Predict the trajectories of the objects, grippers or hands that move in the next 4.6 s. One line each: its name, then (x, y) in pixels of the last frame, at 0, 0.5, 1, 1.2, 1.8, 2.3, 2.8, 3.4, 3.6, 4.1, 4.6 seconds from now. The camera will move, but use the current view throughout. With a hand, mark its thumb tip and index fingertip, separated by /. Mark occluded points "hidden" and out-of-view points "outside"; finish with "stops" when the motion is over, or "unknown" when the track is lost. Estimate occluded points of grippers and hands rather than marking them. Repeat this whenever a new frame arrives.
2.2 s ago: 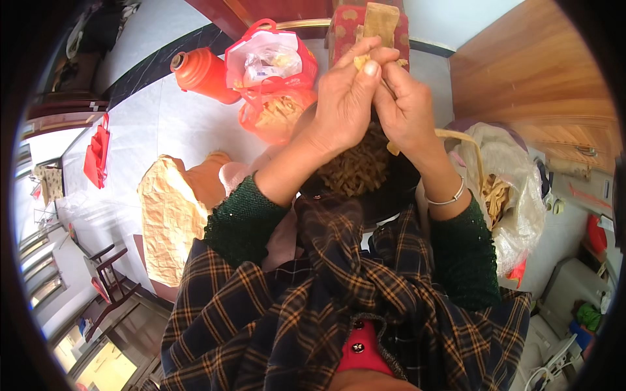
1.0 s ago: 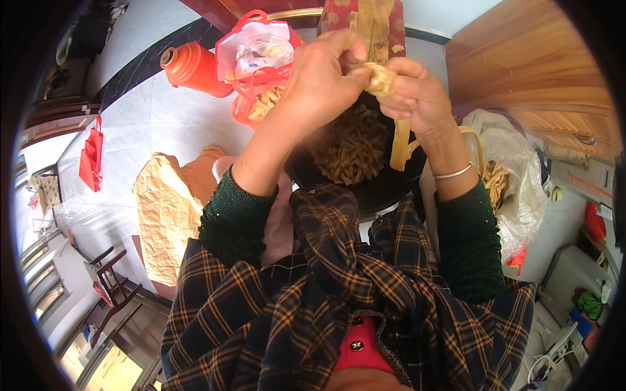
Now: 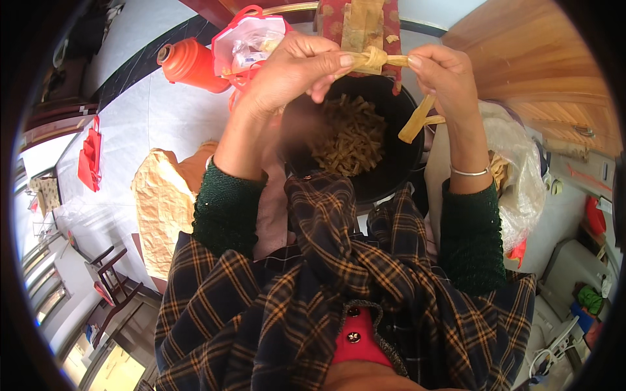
long tofu skin strip: (393, 61) (374, 73) (417, 123) (389, 115) (366, 52) (373, 72) (362, 73) (369, 65) (371, 57) (370, 78) (380, 59)
tofu skin knot: hidden hidden (339, 62) (347, 143) hidden hidden hidden hidden hidden hidden hidden
left hand: (348, 55)/(339, 72) (351, 83)/(341, 83) (344, 64)/(332, 64) (376, 62)/(363, 71) (315, 16)/(331, 13) (360, 64)/(364, 49) (340, 65)/(347, 66) (366, 66)/(356, 74) (319, 46)/(315, 61) (355, 96)/(349, 86) (344, 57)/(333, 52)
right hand: (411, 59)/(405, 63) (388, 69)/(389, 76) (394, 55)/(403, 62) (365, 47)/(359, 63) (374, 54)/(353, 64) (372, 60)/(371, 76) (368, 71)/(358, 63) (377, 48)/(361, 56) (402, 55)/(391, 62) (381, 72)/(387, 82) (389, 54)/(391, 63)

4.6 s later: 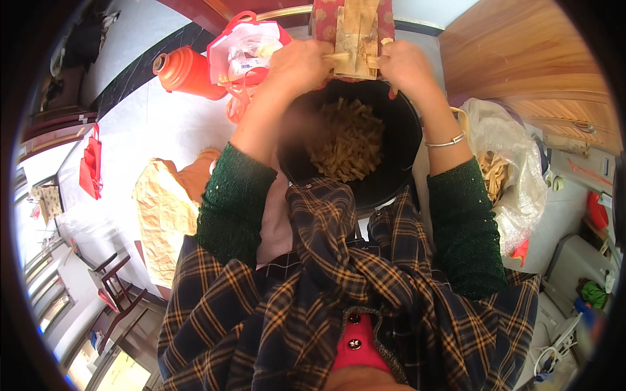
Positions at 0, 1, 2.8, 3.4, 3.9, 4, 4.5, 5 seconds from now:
long tofu skin strip: (375, 62) (356, 62) (362, 69) (363, 54) (367, 121) (362, 119) (360, 70) (365, 83)
left hand: (337, 62)/(326, 57) (355, 44)/(377, 37) (328, 62)/(324, 72) (340, 61)/(335, 58) (358, 64)/(355, 77) (339, 42)/(363, 60) (329, 38)/(343, 30) (335, 64)/(348, 60)
right hand: (383, 57)/(386, 65) (347, 71)/(350, 57) (383, 67)/(377, 74) (376, 54)/(377, 65) (354, 55)/(347, 71) (352, 54)/(341, 72) (353, 64)/(340, 67) (364, 60)/(361, 80)

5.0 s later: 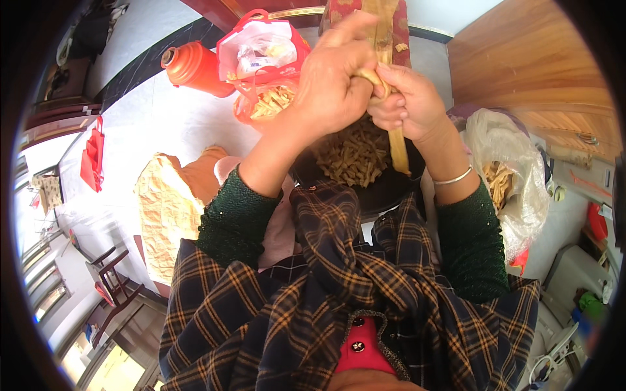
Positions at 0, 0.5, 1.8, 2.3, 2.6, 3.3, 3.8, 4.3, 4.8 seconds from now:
long tofu skin strip: (383, 88) (371, 81) (380, 83) (391, 84) (399, 85) (372, 67) (376, 36) (376, 28) (399, 113)
left hand: (354, 67)/(368, 64) (354, 62)/(350, 65) (352, 68)/(343, 59) (369, 94)/(367, 98) (375, 98)/(371, 96) (352, 62)/(348, 55) (361, 38)/(351, 26) (362, 31)/(349, 21) (380, 49)/(376, 60)
right hand: (383, 66)/(380, 85) (378, 80)/(371, 79) (397, 82)/(402, 87) (392, 80)/(388, 76) (415, 72)/(412, 74) (385, 68)/(381, 74) (387, 36)/(387, 41) (386, 29)/(384, 35) (378, 46)/(373, 67)

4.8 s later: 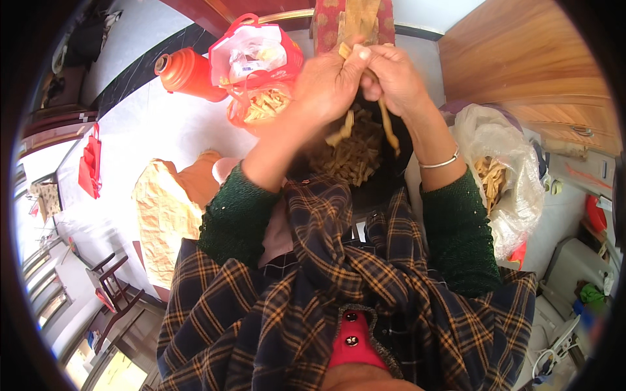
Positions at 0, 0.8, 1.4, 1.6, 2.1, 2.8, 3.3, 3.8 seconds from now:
long tofu skin strip: (384, 112) (348, 59) (348, 72) (348, 80) (360, 64) (363, 92) (360, 57) (383, 51)
left hand: (361, 50)/(360, 61) (349, 57)/(365, 41) (329, 61)/(340, 66) (334, 62)/(336, 64) (360, 73)/(349, 83) (353, 94)/(351, 87) (342, 59)/(338, 57) (346, 78)/(340, 72)
right hand: (361, 47)/(357, 68) (342, 71)/(345, 68) (351, 77)/(352, 81) (357, 79)/(351, 75) (372, 64)/(359, 63) (369, 88)/(369, 92) (376, 52)/(376, 62) (379, 63)/(379, 65)

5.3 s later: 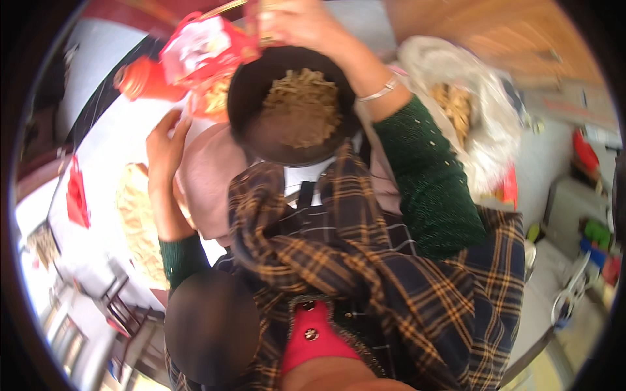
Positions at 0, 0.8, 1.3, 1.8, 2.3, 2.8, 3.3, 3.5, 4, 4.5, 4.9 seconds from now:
long tofu skin strip: hidden (430, 72) (408, 59) (365, 40) (265, 16) (276, 56) (236, 22) (227, 43) (287, 17) (280, 49) (286, 39)
left hand: (187, 117)/(179, 108) (216, 115)/(208, 114) (214, 106)/(208, 105) (239, 72)/(242, 64) (272, 45)/(249, 16) (235, 24)/(256, 3) outside (132, 17)/(174, 19) (275, 32)/(291, 13) (263, 41)/(270, 44) (275, 42)/(267, 40)
right hand: (266, 19)/(272, 29) (434, 66)/(439, 69) unknown

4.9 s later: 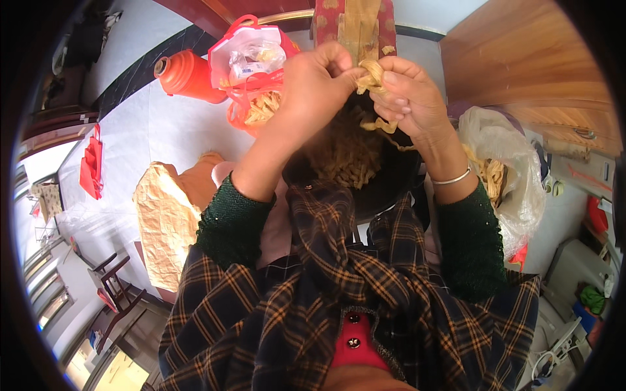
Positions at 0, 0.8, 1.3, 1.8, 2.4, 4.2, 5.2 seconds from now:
long tofu skin strip: (371, 78) (384, 79) (370, 77) (395, 111) (390, 102) (363, 139) (360, 74)
tofu skin knot: hidden hidden hidden (343, 58) (340, 43) hidden hidden
left hand: (354, 75)/(348, 72) (345, 72)/(340, 79) (349, 80)/(341, 82) (341, 57)/(338, 61) (343, 39)/(344, 38) (363, 69)/(373, 57) (335, 66)/(338, 64)
right hand: (382, 76)/(374, 80) (401, 78)/(400, 85) (384, 73)/(386, 79) (383, 53)/(394, 57) (371, 56)/(373, 54) (352, 75)/(346, 72) (367, 75)/(364, 85)

